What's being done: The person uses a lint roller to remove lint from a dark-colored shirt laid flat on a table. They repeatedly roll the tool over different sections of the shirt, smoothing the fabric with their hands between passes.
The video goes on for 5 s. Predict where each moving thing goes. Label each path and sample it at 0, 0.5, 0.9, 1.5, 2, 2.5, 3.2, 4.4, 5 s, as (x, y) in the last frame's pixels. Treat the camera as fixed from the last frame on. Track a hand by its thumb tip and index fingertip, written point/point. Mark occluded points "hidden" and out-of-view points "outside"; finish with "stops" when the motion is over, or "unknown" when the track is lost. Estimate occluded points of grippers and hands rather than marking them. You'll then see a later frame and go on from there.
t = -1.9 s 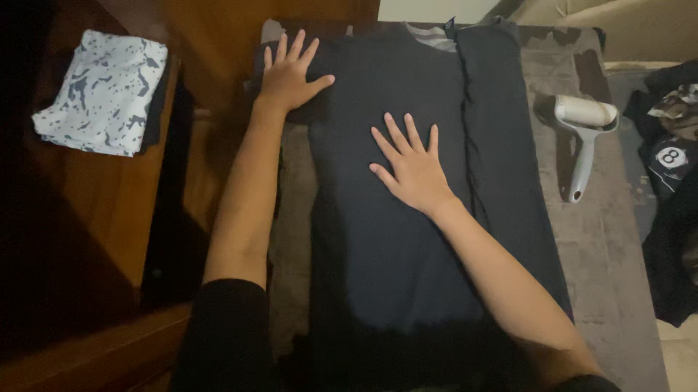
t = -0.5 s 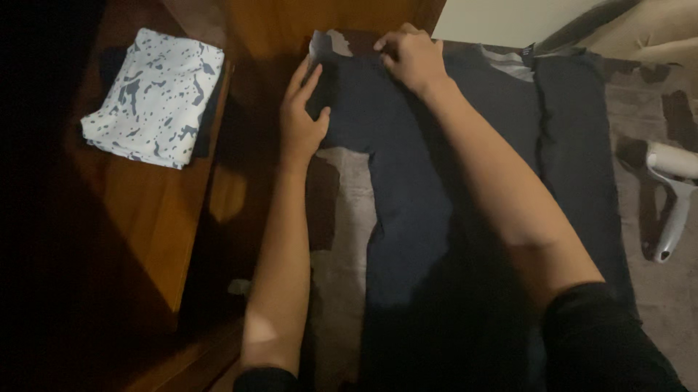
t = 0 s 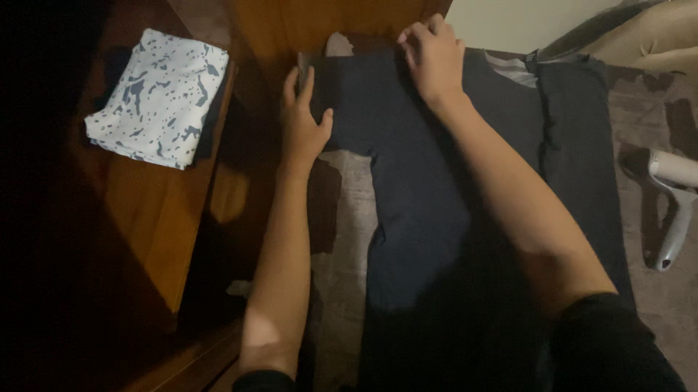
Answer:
white lint roller with gray handle: (678, 181) (678, 181) (678, 181) (679, 151) (520, 131) (520, 148) (529, 157) (486, 68) (493, 157)
left hand: (330, 110)/(311, 64) (367, 118)/(363, 81) (365, 113)/(359, 80) (397, 139)/(393, 112) (393, 142)/(394, 117) (399, 129)/(395, 114) (405, 136)/(404, 105) stops
right hand: (407, 44)/(406, 39) (428, 78)/(443, 48) (522, 101)/(533, 69) (655, 187)/outside (528, 163)/(523, 128) (528, 190)/(528, 146) (539, 211)/(539, 164) (502, 109)/(494, 75) (511, 197)/(502, 157)

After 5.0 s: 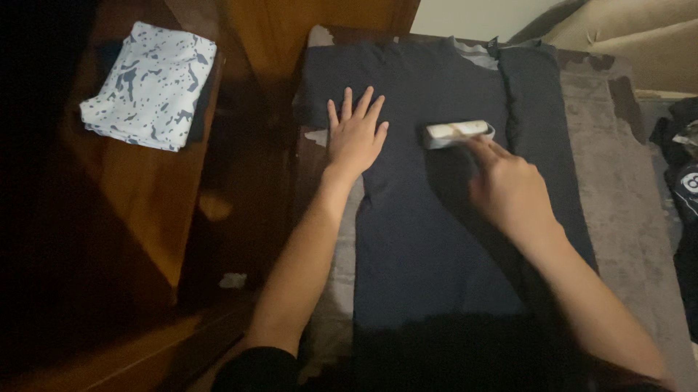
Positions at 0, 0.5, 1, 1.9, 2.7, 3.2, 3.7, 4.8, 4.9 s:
white lint roller with gray handle: (459, 135) (432, 56) (449, 134) (436, 118) (432, 120) (417, 72) (422, 93) (425, 106) (428, 115)
left hand: (384, 124)/(378, 97) (383, 124)/(377, 97) (383, 126)/(376, 98) (383, 123)/(376, 95) (383, 128)/(374, 98) (383, 126)/(375, 97) (378, 122)/(376, 97) (370, 122)/(369, 111) (368, 124)/(364, 114)
right hand: (480, 173)/(468, 137) (451, 96)/(438, 61) (483, 170)/(462, 135) (466, 150)/(448, 120) (460, 151)/(441, 122) (436, 108)/(421, 76) (445, 130)/(427, 101) (445, 148)/(426, 111) (450, 154)/(429, 117)

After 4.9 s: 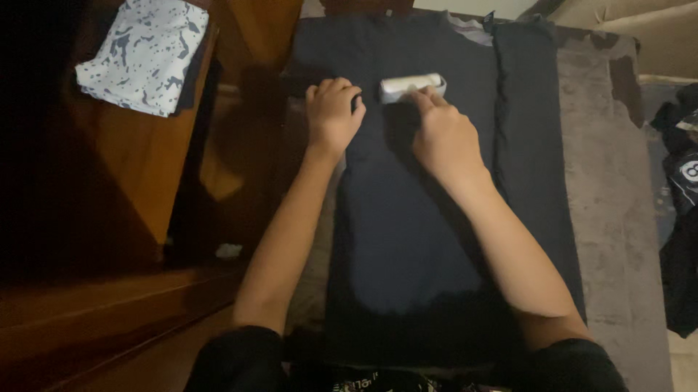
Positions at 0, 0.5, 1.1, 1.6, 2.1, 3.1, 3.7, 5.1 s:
white lint roller with gray handle: (413, 88) (409, 78) (403, 65) (418, 130) (414, 91) (416, 84) (421, 91) (408, 55)
left hand: (359, 100)/(356, 90) (358, 119)/(359, 100) (364, 112)/(367, 93) (357, 105)/(364, 92) (359, 108)/(362, 94) (368, 110)/(361, 83) (372, 107)/(364, 90) (376, 104)/(374, 74)
right hand: (434, 129)/(414, 90) (428, 124)/(412, 84) (423, 115)/(410, 74) (452, 143)/(435, 121) (442, 124)/(421, 90) (437, 127)/(424, 82) (439, 131)/(422, 95) (424, 104)/(410, 60)

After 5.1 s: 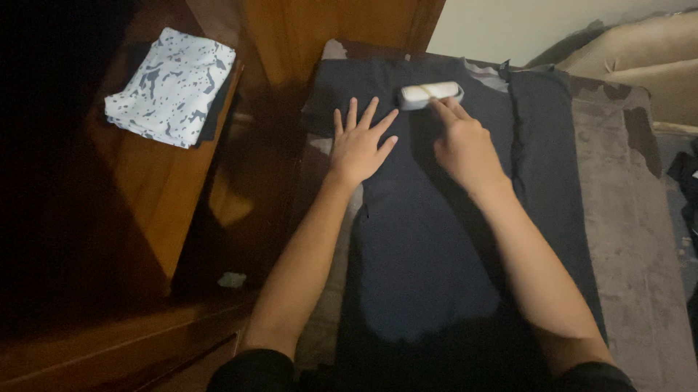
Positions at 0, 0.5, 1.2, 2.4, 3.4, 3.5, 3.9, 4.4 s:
white lint roller with gray handle: (431, 96) (433, 89) (443, 99) (436, 71) (448, 110) (455, 119) (440, 74) (454, 136)
right hand: (446, 142)/(433, 101) (449, 135)/(436, 96) (454, 144)/(445, 102) (440, 115)/(436, 77) (462, 165)/(457, 116) (474, 173)/(464, 125) (450, 92)/(446, 81) (468, 158)/(461, 139)

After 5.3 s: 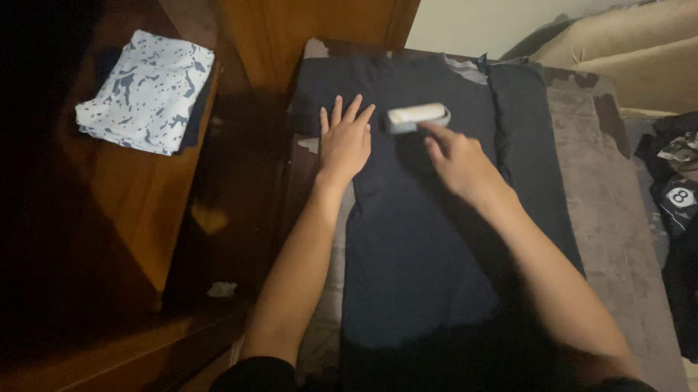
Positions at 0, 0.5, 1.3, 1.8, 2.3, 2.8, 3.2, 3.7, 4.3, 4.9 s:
white lint roller with gray handle: (418, 119) (403, 74) (406, 77) (435, 169) (418, 94) (435, 163) (417, 87) (445, 191) (440, 142) (439, 137)
left hand: (367, 127)/(371, 106) (366, 127)/(371, 107) (367, 127)/(372, 105) (366, 125)/(370, 105) (366, 126)/(371, 105) (367, 125)/(370, 105) (367, 126)/(371, 106) (370, 131)/(373, 110) (373, 160)/(378, 133) (379, 172)/(382, 149)
right hand: (427, 140)/(421, 124) (410, 96)/(406, 81) (411, 97)/(407, 83) (451, 198)/(442, 175) (419, 123)/(418, 98) (462, 210)/(454, 162) (430, 136)/(422, 92) (464, 236)/(449, 194) (455, 184)/(443, 147) (452, 174)/(440, 139)

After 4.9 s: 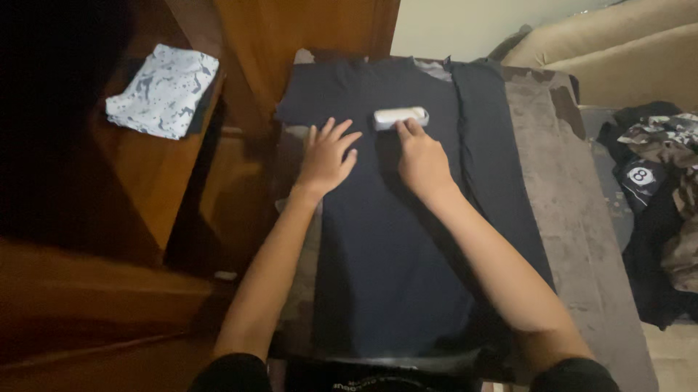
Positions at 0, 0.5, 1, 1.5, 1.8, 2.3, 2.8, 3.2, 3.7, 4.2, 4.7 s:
white lint roller with gray handle: (400, 119) (415, 183) (397, 121) (344, 104) (343, 92) (335, 61) (337, 105) (327, 64) (338, 111) (336, 108) (331, 105)
left hand: (354, 154)/(357, 135) (362, 164)/(363, 142) (319, 134)/(314, 113) (303, 122)/(306, 114) (303, 110)/(300, 96) (297, 114)/(285, 88) (294, 115)/(282, 88) (296, 114)/(283, 90) (298, 112)/(285, 89) (301, 109)/(290, 114) (307, 112)/(294, 95)
right hand: (414, 152)/(402, 121) (433, 226)/(421, 186) (413, 155)/(403, 120) (361, 139)/(350, 107) (356, 125)/(345, 95) (346, 95)/(335, 63) (358, 142)/(340, 105) (342, 101)/(329, 66) (362, 146)/(344, 111) (362, 135)/(342, 105) (355, 127)/(341, 102)

